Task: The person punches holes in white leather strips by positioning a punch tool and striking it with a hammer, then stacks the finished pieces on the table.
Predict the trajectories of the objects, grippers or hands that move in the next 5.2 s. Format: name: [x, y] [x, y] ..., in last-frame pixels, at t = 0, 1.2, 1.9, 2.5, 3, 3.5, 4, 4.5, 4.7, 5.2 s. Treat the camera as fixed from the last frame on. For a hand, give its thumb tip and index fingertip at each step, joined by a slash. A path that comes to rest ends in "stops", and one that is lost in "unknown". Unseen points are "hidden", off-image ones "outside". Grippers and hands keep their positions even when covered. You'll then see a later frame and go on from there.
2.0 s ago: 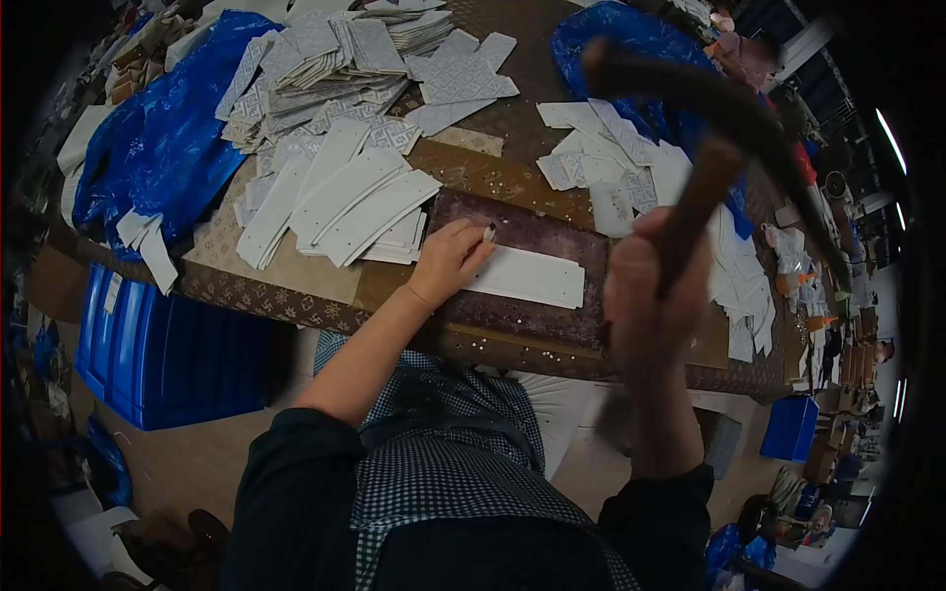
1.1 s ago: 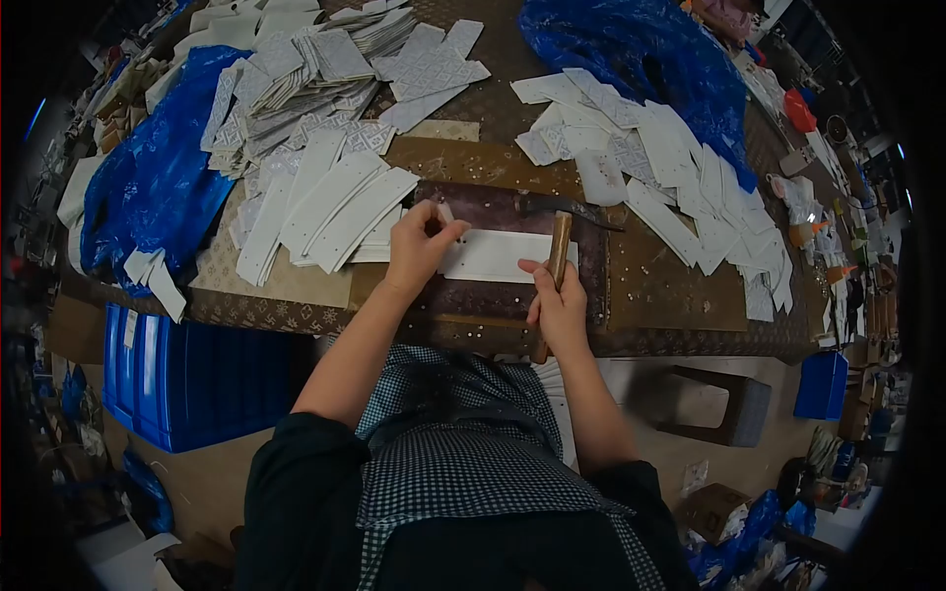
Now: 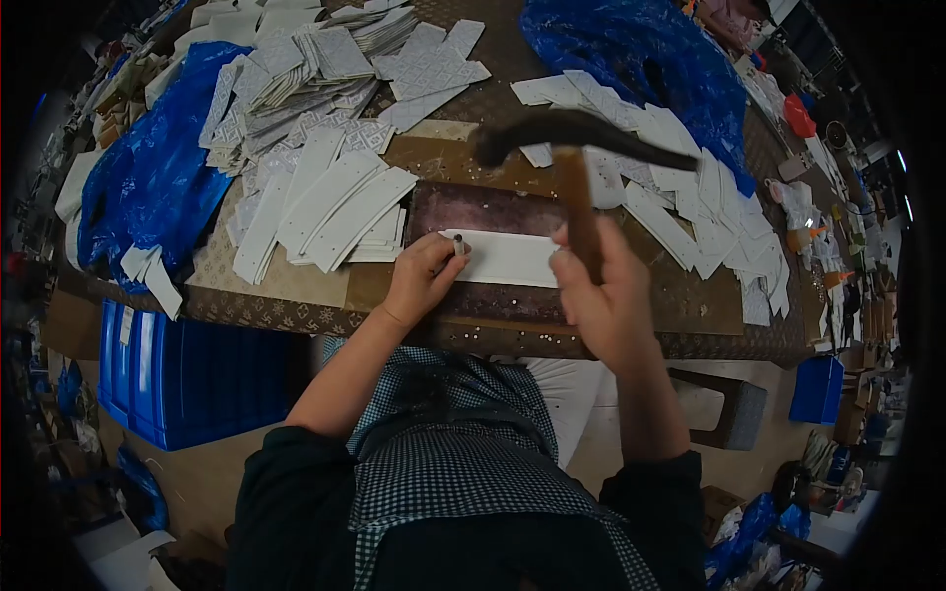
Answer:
wooden-handled claw hammer: [578, 207] [602, 265] [605, 268] [627, 252] [636, 245] [626, 257] [616, 271] stops
small white-wrapped hole punch: [460, 247] [459, 243] [548, 230] [568, 234] [568, 235] [564, 235] [560, 228] [552, 244] [552, 247] [566, 258]
left hand: [463, 260]/[462, 251] [464, 258]/[464, 246] [548, 242]/[548, 235] [567, 244]/[567, 237] [567, 246]/[564, 238] [564, 244]/[561, 236] [563, 242]/[561, 232] [556, 258]/[555, 251] [556, 262]/[554, 256] [564, 270]/[563, 264]
right hand: [557, 258]/[562, 247] [587, 277]/[585, 280] [588, 280]/[583, 283] [608, 274]/[607, 276] [633, 281]/[644, 274] [618, 292]/[625, 291] [601, 278]/[594, 280] [599, 278]/[594, 282] stops

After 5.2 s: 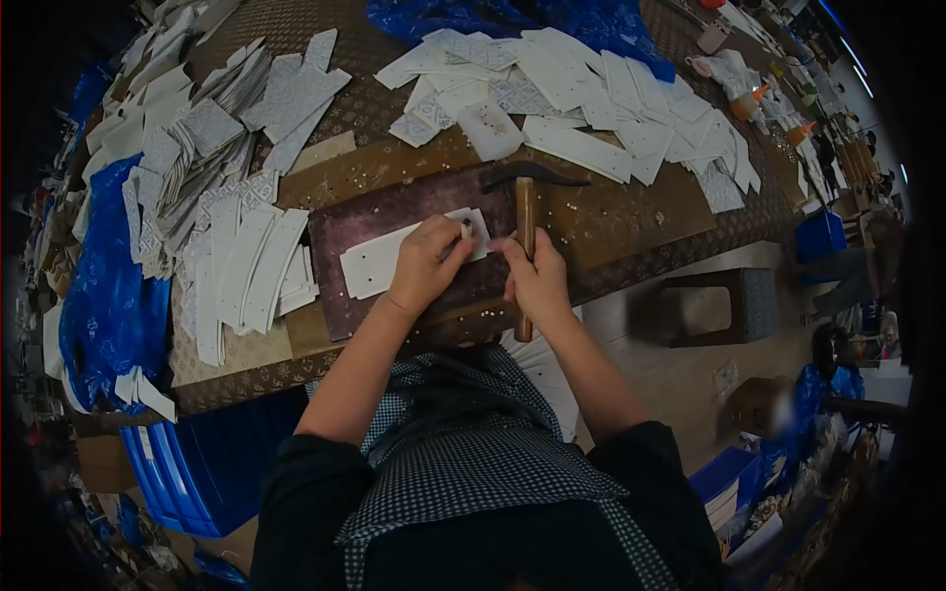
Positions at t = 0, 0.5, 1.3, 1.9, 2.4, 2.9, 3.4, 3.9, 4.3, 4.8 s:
wooden-handled claw hammer: [526, 222] [521, 228] [544, 214] [516, 217] stops
small white-wrapped hole punch: [466, 230] [469, 234] [466, 232] [404, 226] [385, 237] [364, 250] [464, 81] [404, 141] [364, 189] [326, 240]
bunch of white leather strips: [415, 254] [415, 254] [415, 254] [422, 247] [419, 249] [396, 255] [512, 69] [528, 79] stops
bunch of white leather strips: [272, 267] [272, 267] [272, 267] [272, 267] [272, 267] [272, 267] [272, 267] [272, 267] [273, 276] [328, 219]
left hand: [468, 243]/[465, 238] [470, 244]/[464, 237] [471, 243]/[469, 232] [417, 234]/[410, 223] [430, 266]/[411, 234] [387, 267]/[380, 236] [483, 91]/[484, 97] [285, 260]/[255, 245] [280, 288]/[265, 274] [331, 244]/[323, 212]
right hand: [507, 242]/[510, 242] [542, 261]/[548, 244] [527, 244]/[528, 249] [501, 236]/[498, 243] stops

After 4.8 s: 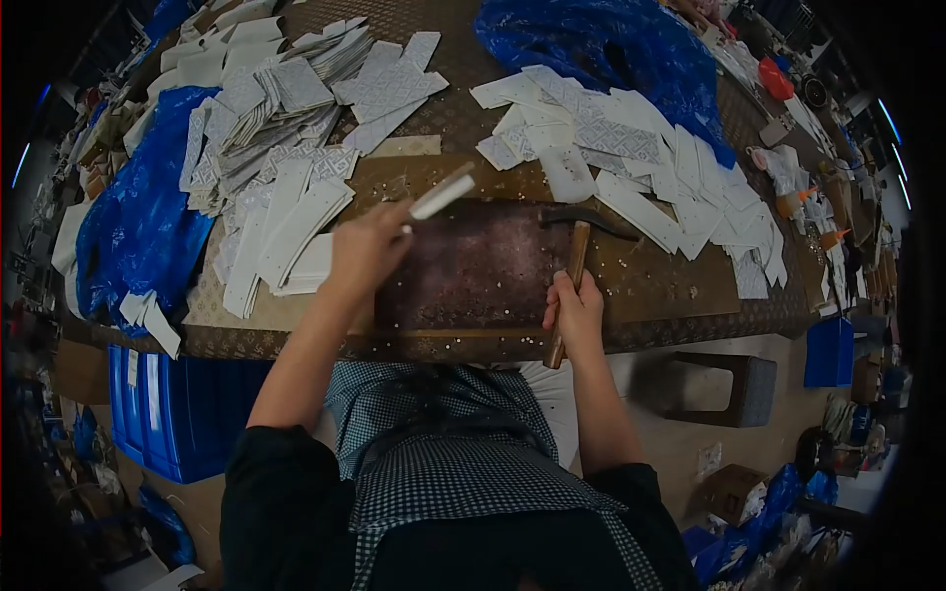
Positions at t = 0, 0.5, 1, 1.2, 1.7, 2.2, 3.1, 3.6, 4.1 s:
wooden-handled claw hammer: [575, 260] [580, 260] [580, 260] [583, 261] [532, 247] [520, 250] [486, 174] [483, 181] [522, 251]
small white-wrapped hole punch: [405, 230] [454, 280] [447, 246] [447, 257] [397, 220] [407, 223] [426, 229] stops
bunch of white leather strips: [414, 211] [476, 258] [483, 261] [477, 265] [451, 266] [447, 265] [444, 269] [444, 269] [452, 269]
left hand: [409, 236]/[410, 203] [448, 285]/[466, 250] [461, 260]/[467, 219] [455, 270]/[454, 237] [409, 224]/[413, 212] [417, 234]/[411, 235] [428, 239]/[426, 233] stops
right hand: [560, 271]/[556, 280] [562, 272]/[560, 280] [561, 271]/[558, 282] [564, 272]/[561, 282] [516, 263]/[512, 268] [501, 265]/[500, 270] [470, 224]/[487, 208] [471, 226]/[481, 220] [505, 264]/[505, 272]

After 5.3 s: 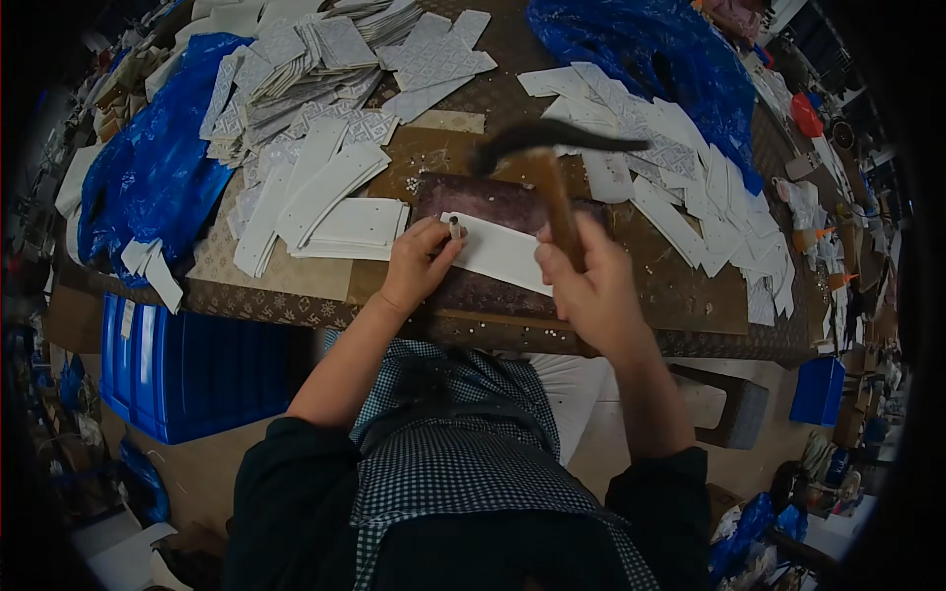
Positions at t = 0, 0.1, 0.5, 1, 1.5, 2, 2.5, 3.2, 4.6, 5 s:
wooden-handled claw hammer: [557, 204] [635, 149] [536, 198] [589, 237] [604, 266] [602, 267] [626, 254] [823, 230] [610, 280] [609, 279]
small white-wrapped hole punch: [455, 229] [456, 228] [461, 232] [459, 231] [436, 209] [554, 236] [570, 243] [569, 242] [551, 255] [555, 258]
left hand: [457, 243]/[458, 235] [460, 244]/[460, 235] [462, 242]/[460, 235] [460, 244]/[460, 234] [455, 223]/[448, 225] [558, 248]/[556, 241] [569, 253]/[567, 245] [568, 255]/[562, 248] [555, 272]/[552, 266] [557, 275]/[558, 267]
right hand: [542, 249]/[549, 245] [568, 229]/[578, 214] [534, 255]/[549, 244] [576, 273]/[585, 274] [589, 274]/[581, 281] [587, 276]/[580, 272] [607, 275]/[605, 275] [738, 268]/[741, 250] [594, 286]/[586, 284] [595, 286]/[585, 283]

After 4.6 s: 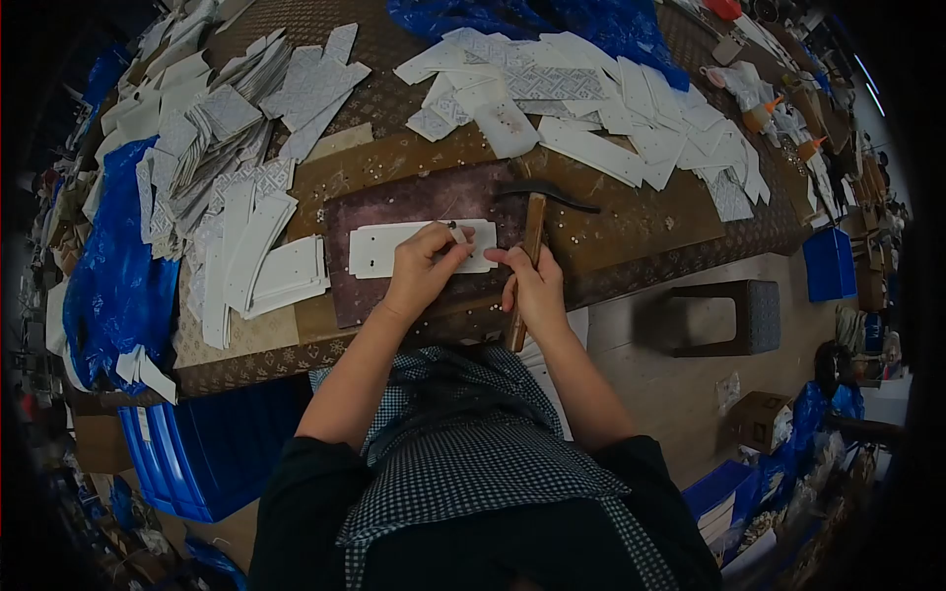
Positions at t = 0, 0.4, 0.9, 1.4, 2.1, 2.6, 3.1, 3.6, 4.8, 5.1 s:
wooden-handled claw hammer: [532, 235] [531, 234] [667, 177] [763, 155] [523, 223] [525, 220] [528, 223] [525, 222] stops
small white-wrapped hole punch: [457, 233] [462, 235] [477, 240] [478, 239] [472, 240] [403, 239] [380, 257] [388, 327] hidden hidden
bunch of white leather strips: [423, 248] [423, 248] [423, 248] [423, 248] [423, 248] [427, 249] [409, 264] [424, 317] hidden hidden
left hand: [467, 248]/[463, 244] [471, 251]/[469, 242] [477, 254]/[474, 245] [476, 255]/[471, 247] [476, 257]/[468, 245] [414, 252]/[411, 217] [389, 283]/[382, 250] [393, 337]/[398, 320] [290, 296]/[279, 248] [283, 284]/[269, 237]
right hand: [516, 247]/[510, 248] [516, 246]/[509, 247] [604, 239]/[601, 224] [681, 239]/[658, 207] [508, 238]/[507, 244] [509, 237]/[506, 245] [512, 238]/[509, 242] [508, 238]/[507, 246] stops

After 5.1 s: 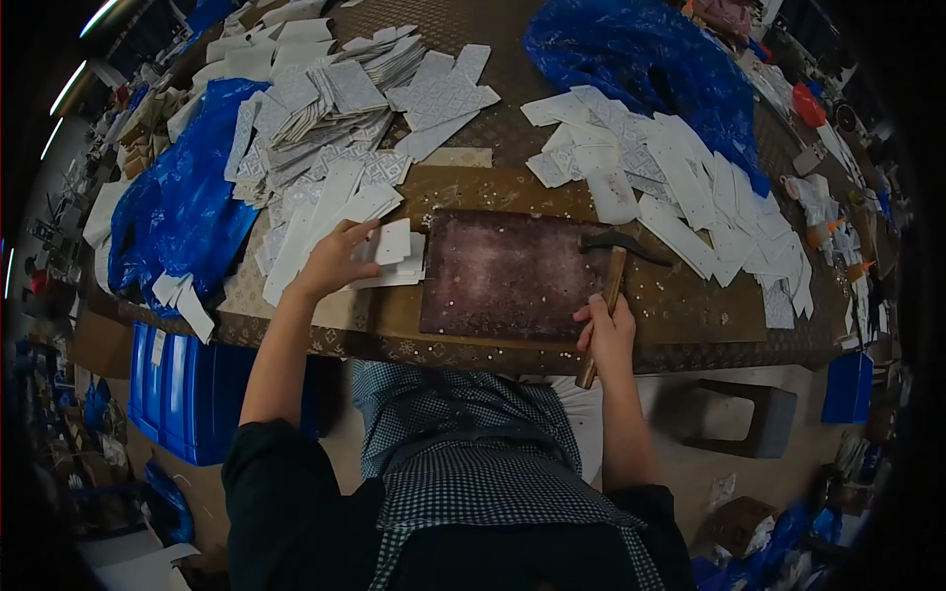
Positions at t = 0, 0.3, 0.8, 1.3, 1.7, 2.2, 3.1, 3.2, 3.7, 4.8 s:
wooden-handled claw hammer: [612, 282] [614, 285] [618, 286] [560, 273] [560, 272] [546, 263] [566, 162] [533, 245] [571, 269] [570, 268]
small white-wrapped hole punch: hidden [465, 232] [483, 248] [445, 246] [462, 241] [467, 240] [473, 243] [475, 244] [472, 238] [459, 264]
bunch of white leather strips: [367, 248] [464, 240] [525, 275] [506, 274] [513, 275] stops
left hand: [375, 271]/[375, 223] [478, 273]/[475, 210] [491, 258]/[498, 236] [457, 256]/[453, 250] [470, 250]/[466, 248] [475, 252]/[469, 248] [477, 255]/[472, 247] [478, 257]/[473, 250] [477, 252]/[472, 245] [470, 275]/[469, 267]
right hand: [595, 294]/[591, 300] [597, 295]/[594, 302] [600, 299]/[596, 303] [543, 285]/[541, 292] [544, 286]/[541, 292] [532, 287]/[534, 293] [525, 231]/[543, 226] [540, 277]/[556, 272] [556, 281]/[551, 290] [555, 281]/[550, 290]

